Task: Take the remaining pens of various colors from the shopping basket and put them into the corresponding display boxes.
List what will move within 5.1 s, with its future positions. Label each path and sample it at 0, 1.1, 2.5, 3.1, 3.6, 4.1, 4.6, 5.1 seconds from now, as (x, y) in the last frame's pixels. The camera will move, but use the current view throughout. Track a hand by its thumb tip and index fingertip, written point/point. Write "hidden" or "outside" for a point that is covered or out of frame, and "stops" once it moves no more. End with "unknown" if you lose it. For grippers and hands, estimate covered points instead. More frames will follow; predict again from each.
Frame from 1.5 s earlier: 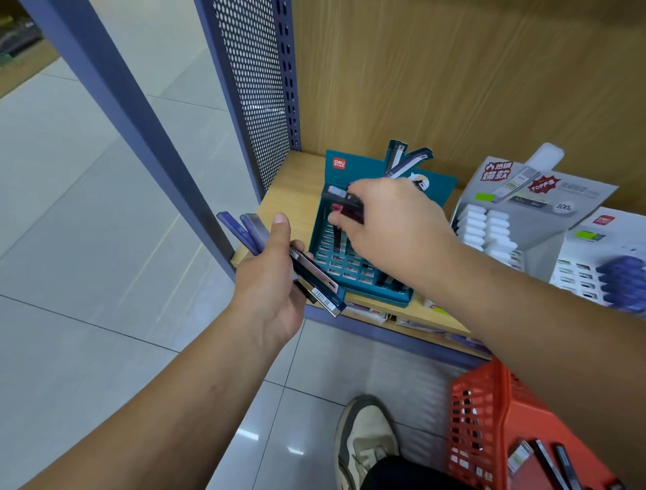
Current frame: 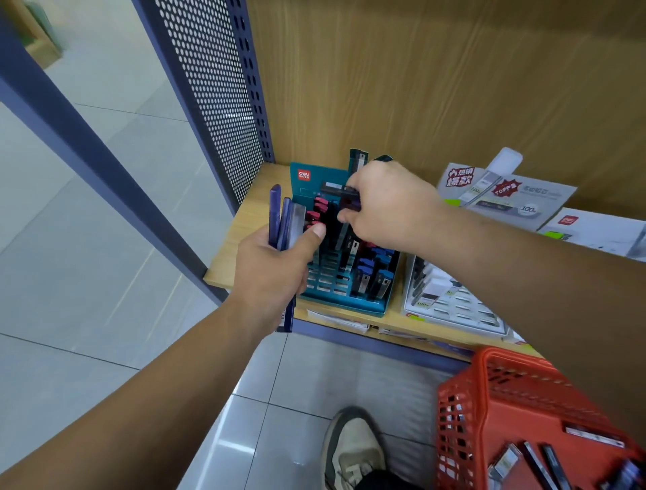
blue-capped dark lead case: (289, 313) (301, 288) (330, 242) (336, 250) (351, 254) (351, 255) (349, 256) (342, 259)
purple HB lead case: (275, 215) (222, 229) (257, 236) (269, 227) (232, 251) (237, 249) (237, 247) (248, 250)
purple HB lead case: (286, 222) (242, 229) (283, 240) (283, 234) (252, 252) (257, 250) (258, 248) (268, 253)
translucent grey lead case: (297, 225) (268, 247) (300, 254) (294, 242) (272, 282) (276, 280) (277, 277) (283, 280)
dark grey HB lead case: hidden hidden (311, 329) (290, 319) (287, 328) (290, 328) stops
black HB lead case: (340, 192) (343, 198) (390, 244) (382, 174) (351, 200) (342, 209) (344, 209) (338, 213)
left hand: (319, 225)/(303, 242) (283, 218)/(285, 229) (330, 255)/(327, 258) (322, 253)/(313, 257) (291, 249)/(289, 262) (296, 251)/(293, 263) (297, 250)/(297, 260) (302, 254)/(302, 262)
right hand: (339, 213)/(353, 213) (307, 221)/(345, 235) (343, 260)/(342, 289) (348, 208)/(360, 220) (337, 217)/(354, 227) (346, 225)/(359, 232) (347, 226)/(354, 230) (343, 230)/(355, 236)

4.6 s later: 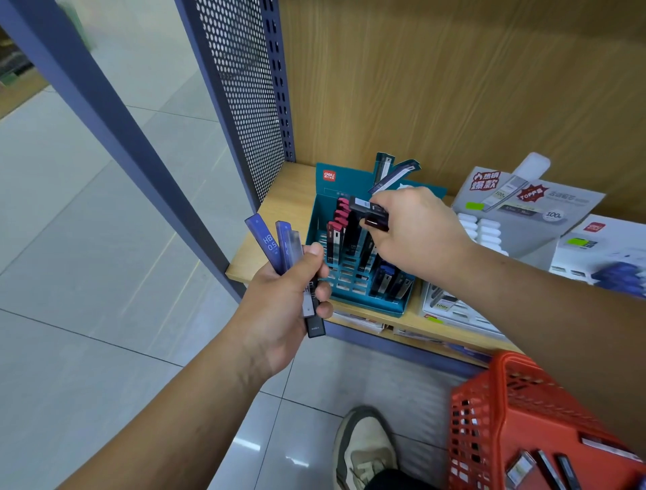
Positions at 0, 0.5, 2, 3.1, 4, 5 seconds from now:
dark red lead case: hidden hidden (595, 280) (459, 247) (350, 244) (333, 259)
purple HB lead case: (264, 242) (274, 246) (476, 130) (376, 197) (296, 231) (293, 230)
purple HB lead case: (285, 245) (293, 250) (494, 152) (388, 218) (302, 244) (299, 243)
dark grey HB lead case: (314, 322) (316, 323) (430, 289) (330, 301) (258, 311) (257, 309)
black HB lead case: (368, 209) (363, 213) (628, 225) (564, 216) (375, 212) (333, 229)
purple HB lead case: hidden hidden (621, 297) (543, 236) (382, 224) (340, 238)
left hand: (322, 247)/(321, 258) (326, 252)/(325, 260) (540, 195)/(504, 193) (414, 246)/(397, 253) (314, 270)/(306, 276) (314, 270)/(308, 270)
right hand: (370, 226)/(378, 230) (366, 230)/(379, 236) (588, 255)/(540, 246) (501, 247)/(491, 250) (362, 228)/(381, 241) (336, 243)/(341, 243)

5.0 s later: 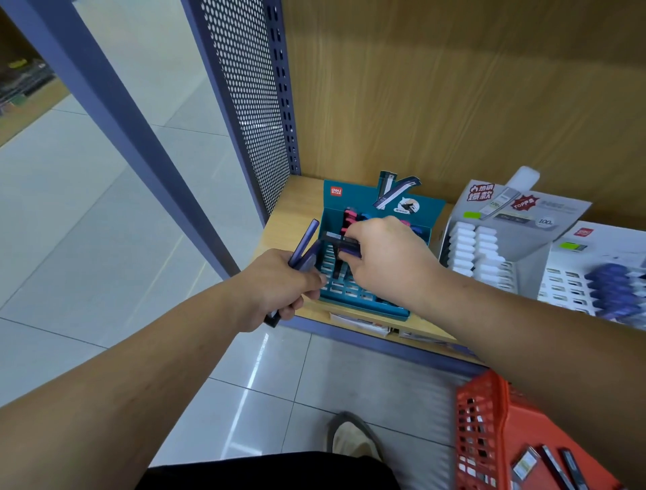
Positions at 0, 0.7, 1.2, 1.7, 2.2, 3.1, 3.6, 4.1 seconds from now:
purple HB lead case: (304, 242) (304, 238) (399, 209) (607, 247) outside outside outside outside
purple HB lead case: (310, 255) (310, 254) (427, 225) outside hidden hidden outside outside
translucent grey lead case: hidden hidden (379, 286) (578, 298) outside outside outside outside
dark grey HB lead case: (273, 317) (274, 314) (353, 323) (525, 341) outside outside hidden hidden
black HB lead case: (341, 240) (337, 238) (549, 248) outside outside outside outside outside
purple HB lead case: (348, 249) (439, 268) (546, 291) outside outside outside outside outside
left hand: (325, 279)/(318, 279) (327, 279)/(318, 280) (445, 229)/(411, 269) (625, 199)/(610, 308) outside outside outside outside
right hand: (345, 253)/(350, 254) (338, 254)/(350, 254) (519, 229)/(504, 276) outside outside outside outside outside

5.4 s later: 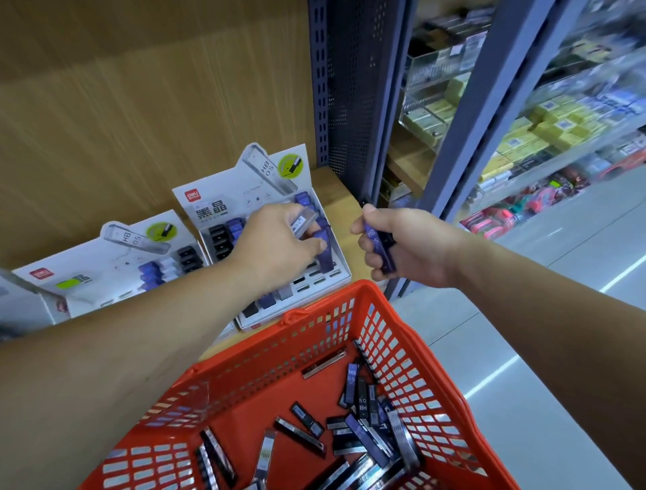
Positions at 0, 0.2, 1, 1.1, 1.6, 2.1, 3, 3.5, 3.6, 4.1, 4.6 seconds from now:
translucent grey lead case: (303, 222) (299, 223) (260, 236) (268, 236) (286, 230) (303, 225) (301, 243) (301, 242) (303, 244) (305, 247) hidden
dark grey HB lead case: hidden hidden (279, 230) (280, 219) (323, 208) (344, 216) (347, 211) (346, 205) (342, 205) (334, 214) (180, 228)
black HB lead case: (378, 227) (381, 220) (315, 217) (317, 211) (346, 210) (365, 217) (368, 213) (368, 207) (366, 208) (358, 214) (233, 223)
purple HB lead case: (378, 249) (378, 250) (326, 231) (322, 227) (361, 245) (376, 252) (379, 249) (380, 244) (377, 244) (375, 250) (244, 241)
left hand: (323, 239)/(313, 236) (321, 239)/(310, 237) (288, 204)/(298, 187) (290, 195)/(298, 178) (265, 174)/(273, 212) (294, 226)/(307, 219) (294, 240)/(302, 231) (289, 238)/(300, 230) (292, 237)/(302, 227) (296, 235)/(300, 217) (181, 225)/(177, 209)
right hand: (361, 209)/(351, 234) (369, 209)/(349, 232) (281, 240)/(313, 245) (277, 234)/(314, 238) (324, 230)/(325, 241) (343, 236)/(351, 226) (348, 233)/(347, 238) (347, 228)/(344, 236) (343, 229)/(341, 240) (338, 238)/(340, 245) (202, 250)/(224, 248)

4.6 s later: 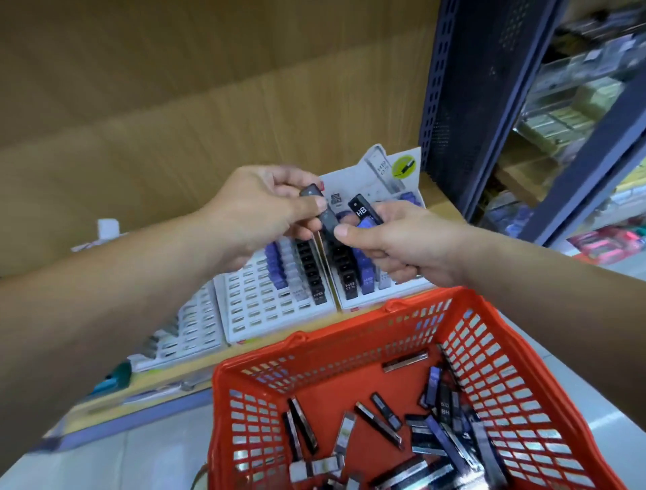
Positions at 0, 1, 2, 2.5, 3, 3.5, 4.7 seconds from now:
dark grey HB lead case: (322, 210) (251, 256) stops
black HB lead case: (363, 210) (298, 211) (310, 200) (295, 238) (251, 260) (256, 259) (257, 263)
purple HB lead case: (367, 227) (293, 241) (266, 279) (280, 283) stops
left hand: (322, 208)/(318, 195) (240, 252)/(247, 255) (261, 275)/(257, 272) (275, 290)/(276, 284) (248, 317)/(248, 305) (246, 320)/(249, 308) outside/(316, 472)
right hand: (336, 230)/(351, 231) (285, 223)/(279, 230) (295, 209)/(298, 220) (284, 220)/(270, 227) (252, 258)/(244, 253) (255, 257)/(257, 261) (416, 444)/(428, 448)

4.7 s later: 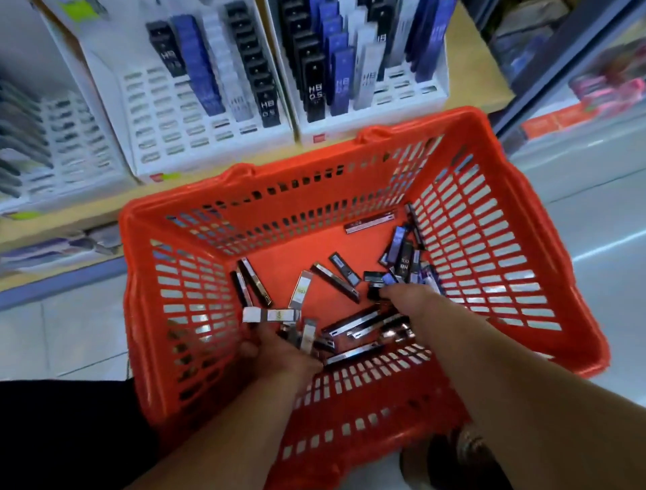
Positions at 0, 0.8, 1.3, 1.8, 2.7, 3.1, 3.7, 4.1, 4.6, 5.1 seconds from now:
clear lead case with white cap: (270, 315) (297, 275) (330, 268) (318, 273) (291, 286) (280, 279) (12, 173) outside outside outside
clear lead case with white cap: (300, 292) (300, 292) (313, 246) (325, 251) (288, 275) (291, 272) outside outside outside outside
clear lead case with yellow label: (307, 336) (327, 290) (331, 295) (315, 308) (276, 340) (260, 338) outside outside outside outside
bunch of dark blue lead cases: hidden hidden hidden (398, 289) (387, 278) (362, 262) (153, 34) outside (9, 40) (16, 30)
left hand: (327, 367)/(272, 326) (325, 295)/(279, 255) (345, 278)/(307, 248) (319, 271)/(309, 266) (317, 288)/(307, 297) (309, 290)/(299, 299) (55, 161)/(114, 204) outside outside outside
right hand: (374, 297)/(384, 301) (369, 271)/(419, 265) (368, 283)/(390, 269) (341, 293)/(371, 306) (367, 295)/(359, 291) (339, 264)/(343, 284) outside/(140, 120) outside outside/(24, 101) outside/(26, 103)

